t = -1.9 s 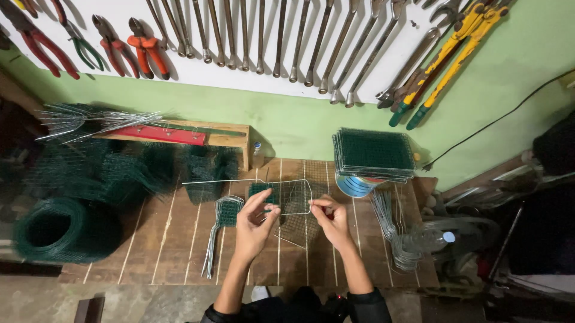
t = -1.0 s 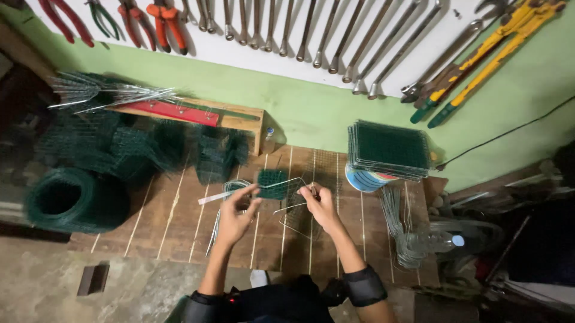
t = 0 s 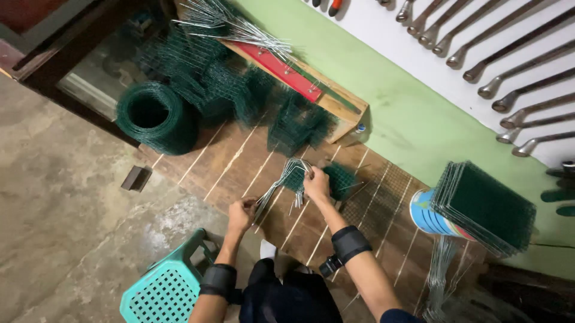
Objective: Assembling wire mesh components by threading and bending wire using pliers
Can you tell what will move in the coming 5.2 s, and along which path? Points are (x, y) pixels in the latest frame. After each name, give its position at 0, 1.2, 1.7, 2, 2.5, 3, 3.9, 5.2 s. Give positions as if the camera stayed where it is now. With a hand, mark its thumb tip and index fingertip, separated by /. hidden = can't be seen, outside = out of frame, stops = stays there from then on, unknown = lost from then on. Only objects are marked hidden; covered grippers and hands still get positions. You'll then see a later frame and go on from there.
bent silver wire frame: hidden hidden hidden hidden hidden hidden (327, 187) (362, 162)
small red-handled pliers: (311, 172) (311, 178) (339, 198) (365, 226) (380, 239) (356, 211) (351, 198) (389, 209)
left hand: (254, 205)/(255, 199) (256, 201)/(257, 194) (264, 198)/(260, 188) (272, 204)/(271, 192) (283, 211)/(285, 198) (318, 203)/(317, 196) (321, 193)/(316, 178) (352, 196)/(356, 176)
right hand: (306, 170)/(308, 174) (305, 177)/(303, 174) (331, 199)/(328, 195) (356, 225)/(353, 222) (372, 234)/(368, 232) (348, 207)/(353, 211) (343, 195)/(344, 197) (379, 206)/(376, 207)

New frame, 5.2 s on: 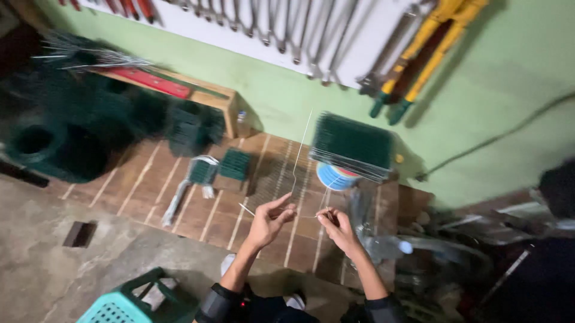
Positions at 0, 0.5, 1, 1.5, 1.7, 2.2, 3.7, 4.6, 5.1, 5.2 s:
bent silver wire frame: (294, 179) (267, 168) (261, 169) (260, 164) (262, 165) (271, 168) (352, 191) (322, 179) stops
small green mesh square: hidden hidden (316, 180) (315, 178) (315, 180) (322, 185) (360, 214) (333, 209) (328, 208) (325, 207)
small red-handled pliers: (331, 217) (332, 207) (336, 183) (335, 181) (337, 182) (339, 187) (378, 222) (349, 218) stops
left hand: (289, 212)/(290, 193) (272, 203)/(268, 185) (268, 202)/(263, 185) (268, 198)/(262, 182) (268, 199)/(262, 183) (276, 200)/(271, 183) (341, 223)/(345, 203) (337, 217)/(312, 184) (332, 213)/(291, 179) (330, 213)/(301, 180)
right hand: (320, 217)/(319, 218) (316, 216)/(325, 193) (322, 195)/(335, 168) (324, 188)/(335, 163) (329, 186)/(332, 170) (334, 183)/(334, 183) (381, 206)/(382, 208) (357, 199)/(356, 198) (352, 199)/(349, 197) (350, 200)/(348, 197)

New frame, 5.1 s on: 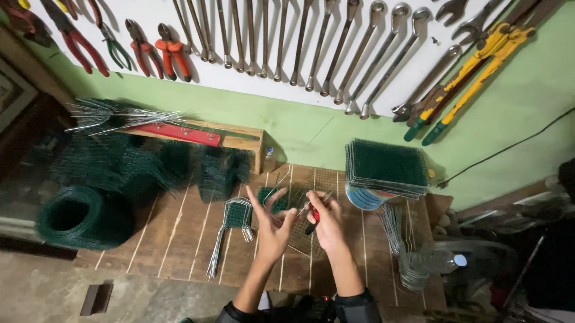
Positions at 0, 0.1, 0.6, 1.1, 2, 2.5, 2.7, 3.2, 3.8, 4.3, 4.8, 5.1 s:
bent silver wire frame: (282, 181) (281, 182) (272, 180) (270, 180) (264, 180) (259, 180) (259, 180) (258, 181) (259, 182) stops
small green mesh square: (289, 208) (287, 208) (280, 202) (279, 206) stops
small red-handled pliers: (314, 216) (312, 216) (313, 195) (316, 197) (311, 201) (311, 201) (311, 201) (310, 202) (311, 205) (306, 212) (315, 205) (315, 207)
left hand: (291, 211)/(247, 186) (290, 211)/(258, 186) (290, 215)/(274, 185) (288, 215)/(272, 185) (286, 216)/(262, 186) (282, 215)/(257, 187) (284, 217)/(257, 186) (283, 216)/(263, 189) (284, 219)/(265, 192) (287, 220)/(269, 193) (286, 217)/(269, 193) (287, 219)/(272, 196)
right hand: (313, 195)/(311, 194) (311, 196)/(310, 194) (305, 196)/(306, 203) (304, 196)/(303, 200) (298, 199)/(293, 201) (297, 199)/(291, 199) (297, 198)/(290, 198) (296, 199)/(290, 197) (298, 199)/(291, 200) (300, 198)/(294, 202) stops

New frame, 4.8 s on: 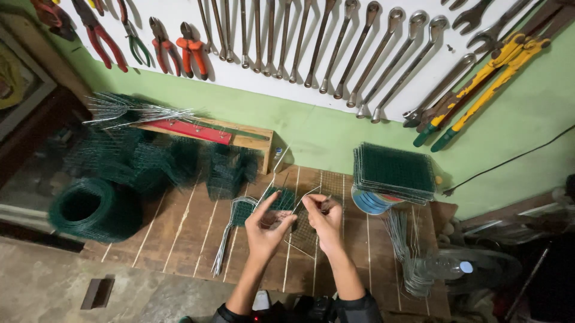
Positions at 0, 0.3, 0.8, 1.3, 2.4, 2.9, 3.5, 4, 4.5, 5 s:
bent silver wire frame: (272, 181) (273, 181) (273, 183) (275, 184) (274, 181) (281, 182) stops
small red-handled pliers: (323, 206) (322, 208) (323, 207) (323, 204) (318, 208) (317, 207) (316, 203) (320, 206) (322, 208) (318, 219)
left hand: (293, 217)/(278, 192) (294, 219)/(281, 196) (294, 220)/(280, 195) (295, 220)/(283, 196) (290, 222)/(281, 195) (293, 217)/(273, 189) (285, 215)/(262, 181) (288, 213)/(279, 188) (293, 217)/(278, 186) (287, 209)/(278, 192)

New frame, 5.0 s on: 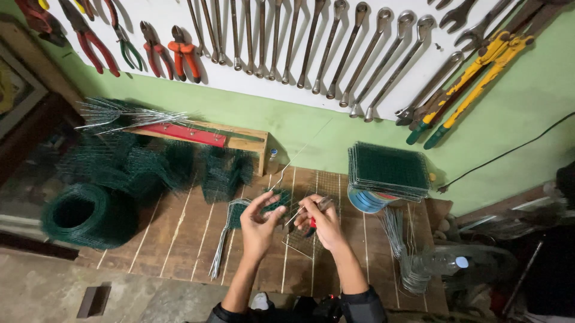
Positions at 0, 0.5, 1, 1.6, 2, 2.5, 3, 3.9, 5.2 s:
small red-handled pliers: (314, 218) (309, 217) (311, 221) (311, 207) (311, 206) (315, 211) (318, 214) (323, 213) (304, 207)
left hand: (282, 210)/(272, 192) (285, 211)/(271, 191) (284, 212)/(266, 185) (284, 212)/(267, 186) (283, 214)/(266, 188) (285, 216)/(266, 189) (287, 215)/(269, 193) (293, 219)/(281, 197) (287, 216)/(268, 191)

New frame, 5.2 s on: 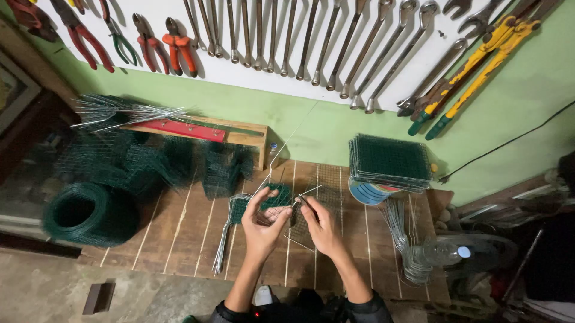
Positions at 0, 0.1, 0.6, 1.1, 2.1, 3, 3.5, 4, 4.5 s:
bent silver wire frame: (269, 177) (269, 177) (271, 177) (275, 180) (287, 185) (291, 197) (275, 183) (287, 182) (286, 188)
small green mesh square: (277, 201) (277, 201) (277, 201) (278, 204) (284, 209) (285, 214) (277, 211) (284, 210) (284, 213)
small red-handled pliers: (305, 203) (305, 203) (308, 206) (312, 209) (321, 210) (304, 210) (306, 210) (317, 217) (316, 218)
left hand: (287, 212)/(268, 187) (287, 212)/(269, 188) (287, 214)/(270, 186) (287, 218)/(274, 186) (289, 224)/(283, 190) (288, 218)/(288, 209) (288, 216)/(275, 195) (295, 227)/(281, 194) (294, 225)/(282, 201)
right hand: (303, 207)/(299, 204) (303, 206)/(300, 202) (305, 210)/(304, 203) (306, 212)/(304, 201) (308, 218)/(311, 205) (306, 213)/(300, 209) (308, 215)/(305, 218) (315, 220)/(314, 210) (314, 222)/(311, 210)

